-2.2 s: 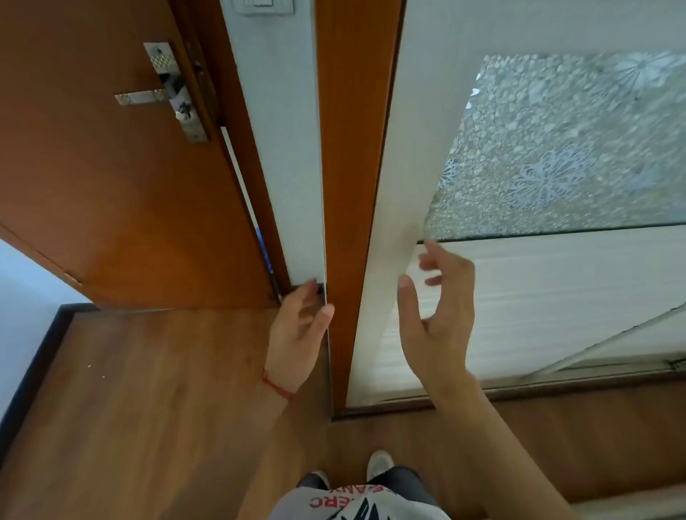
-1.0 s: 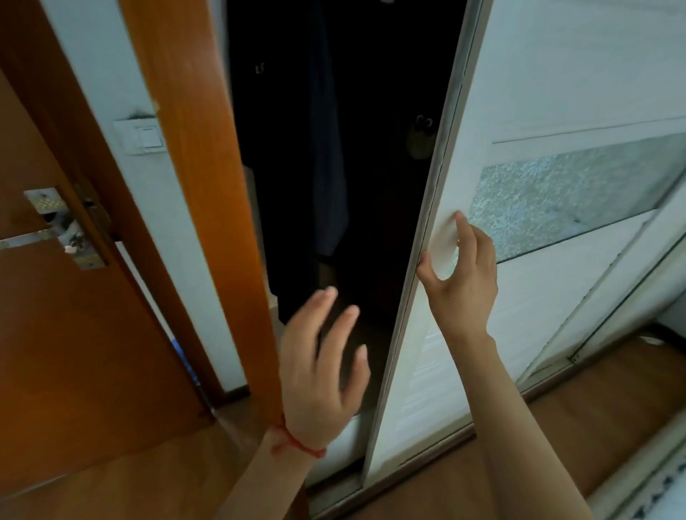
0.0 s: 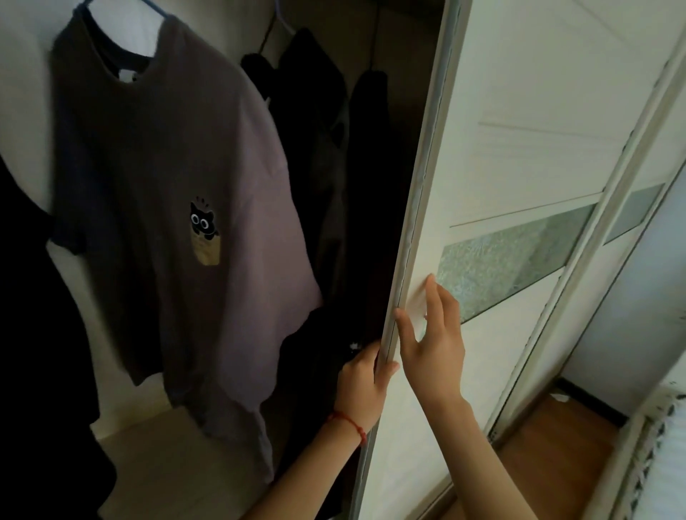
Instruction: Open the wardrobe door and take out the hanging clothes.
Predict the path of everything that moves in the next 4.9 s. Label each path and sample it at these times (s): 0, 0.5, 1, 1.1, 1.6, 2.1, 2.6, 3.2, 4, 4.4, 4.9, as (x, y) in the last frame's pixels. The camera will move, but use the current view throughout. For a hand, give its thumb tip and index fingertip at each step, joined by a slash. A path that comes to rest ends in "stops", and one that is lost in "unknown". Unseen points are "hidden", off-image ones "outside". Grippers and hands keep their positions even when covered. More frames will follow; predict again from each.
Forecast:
white sliding wardrobe door: (509, 257) (546, 246) (552, 241) (552, 243) (564, 174) stops
black drawstring pants on purple hanger: (311, 182) (311, 182) (311, 182) (311, 182) (334, 215) (328, 195) (321, 191) (310, 180) (371, 393) (494, 434) outside
navy pants on purple hanger: (370, 204) (370, 204) (370, 204) (370, 204) (370, 204) (375, 198) (376, 175) (372, 190) outside hidden hidden
left hand: (404, 355)/(392, 340) (402, 225)/(399, 209) (295, 58)/(285, 52) (334, 50)/(316, 63) (347, 68)/(327, 80) (335, 62)/(321, 70) (321, 39)/(308, 41) (331, 35)/(329, 31) (499, 207)/(489, 213) outside unknown
right hand: (399, 306)/(427, 274) (456, 286)/(482, 258) (460, 288)/(483, 260) (460, 289)/(482, 260) (434, 163)/(436, 134) (367, 71)/(373, 80) (392, 58)/(383, 62) (411, 97)/(405, 109) outside unknown

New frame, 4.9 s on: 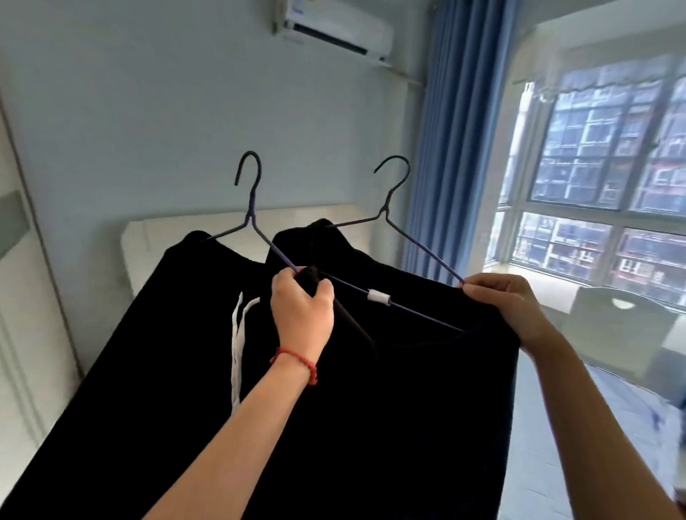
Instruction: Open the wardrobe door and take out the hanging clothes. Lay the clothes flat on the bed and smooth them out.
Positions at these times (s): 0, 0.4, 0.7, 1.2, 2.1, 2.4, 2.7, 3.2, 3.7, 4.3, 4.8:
black drawstring pants on purple hanger: (182, 386) (330, 366) (384, 468) (321, 509) hidden hidden hidden hidden hidden hidden hidden
navy pants on purple hanger: (418, 397) (452, 446) outside outside hidden hidden hidden hidden hidden hidden hidden
left hand: (321, 274)/(308, 269) (404, 314)/(398, 316) (414, 393)/(410, 392) (355, 505)/(344, 489) unknown
right hand: (453, 291)/(454, 289) (473, 378)/(470, 381) (461, 485)/(466, 500) (415, 514)/(413, 507) outside unknown

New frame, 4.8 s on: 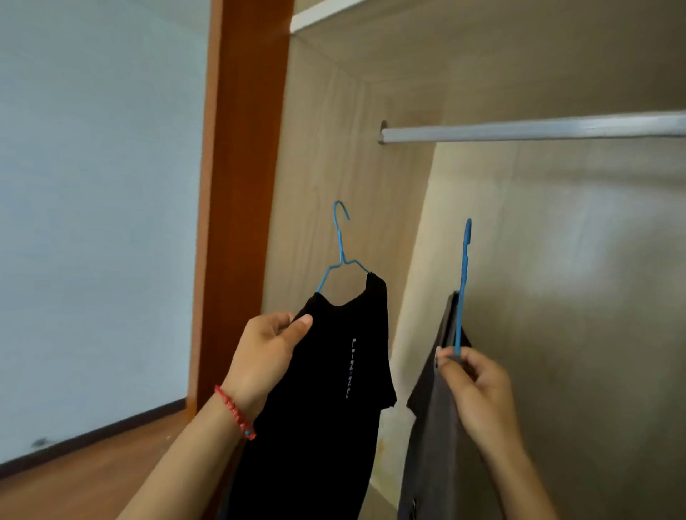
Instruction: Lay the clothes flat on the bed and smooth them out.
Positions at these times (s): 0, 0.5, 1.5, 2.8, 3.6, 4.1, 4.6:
grey cat T-shirt on blue hanger: (434, 440) outside hidden outside outside outside hidden
black Li-Ning T-shirt on blue hanger: (316, 407) outside hidden hidden hidden hidden hidden
left hand: (312, 315)/(310, 337) outside unknown
right hand: (436, 352)/(432, 365) (253, 398)/(242, 416) unknown

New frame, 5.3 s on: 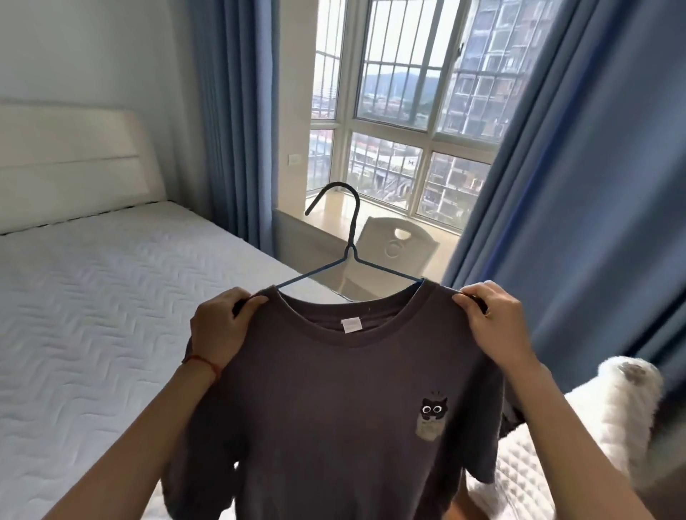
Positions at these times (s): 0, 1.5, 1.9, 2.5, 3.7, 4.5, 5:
grey cat T-shirt on blue hanger: (338, 418) (333, 268) (311, 293) (310, 321) (309, 325) (306, 321) (303, 323)
left hand: (260, 293)/(255, 303) (276, 246)/(275, 249) (270, 277)/(256, 270) (312, 323)/(305, 333) (316, 328)/(304, 337) (246, 336)/(246, 343) (257, 326)/(257, 330)
right hand: (455, 294)/(455, 296) (343, 223)/(344, 225) (324, 252)/(326, 249) (347, 292)/(350, 293) (313, 311)/(309, 306) (310, 328)/(306, 323) (310, 329)/(305, 323)

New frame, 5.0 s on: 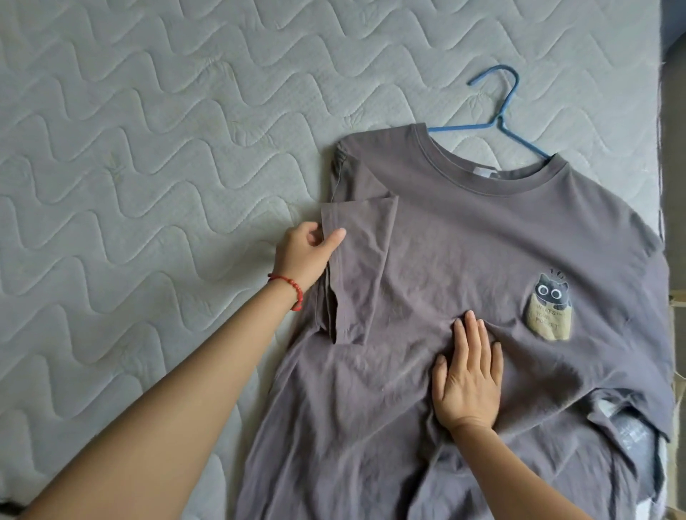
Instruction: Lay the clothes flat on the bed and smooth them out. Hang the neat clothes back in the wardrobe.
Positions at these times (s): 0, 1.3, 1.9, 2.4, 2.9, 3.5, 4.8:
grey cat T-shirt on blue hanger: (439, 332) (429, 349) (436, 400) (453, 416) (464, 439) (465, 470) outside
left hand: (340, 228)/(332, 238) (223, 283)/(200, 279) (270, 425)/(253, 432) (264, 447)/(247, 452) (268, 484)/(252, 502) outside outside
right hand: (441, 350)/(459, 319) (442, 360)/(457, 320) (601, 497)/(635, 473) outside outside outside outside

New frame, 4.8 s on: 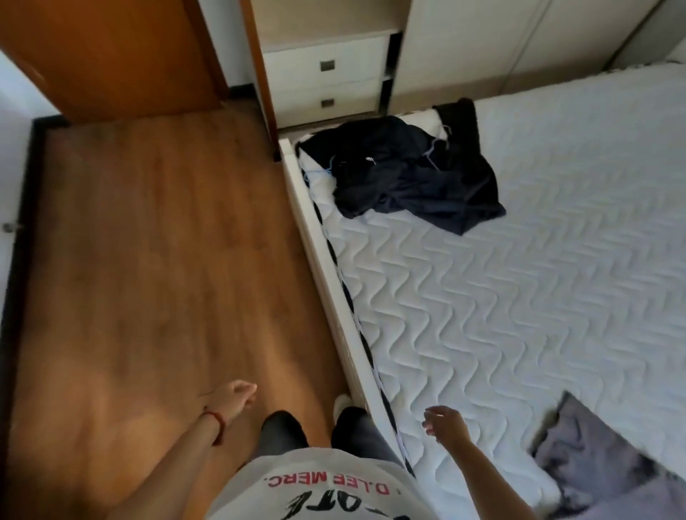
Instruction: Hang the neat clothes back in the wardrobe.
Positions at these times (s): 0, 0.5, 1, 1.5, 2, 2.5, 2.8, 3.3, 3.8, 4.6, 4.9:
black Li-Ning T-shirt on blue hanger: (370, 161) (370, 161) (370, 161) (370, 161) (370, 161) (368, 156) (365, 130) (347, 102) (255, 180) (323, 414) (431, 451)
left hand: (255, 386)/(256, 393) (206, 315)/(212, 320) (223, 166)/(222, 168) (265, 123)/(267, 126) (324, 131)/(333, 131) (338, 140)/(338, 144) (344, 108)/(342, 113) (375, 48)/(378, 58) (311, 21)/(338, 48) (471, 324)/(473, 322) (575, 353)/(567, 350)
right hand: (427, 422)/(423, 423) (353, 285)/(348, 288) (329, 248)/(325, 248) (334, 189)/(333, 191) (332, 191)/(345, 194) (340, 187)/(341, 196) (350, 164)/(353, 169) (371, 124)/(373, 134) (183, 243)/(193, 274) outside outside

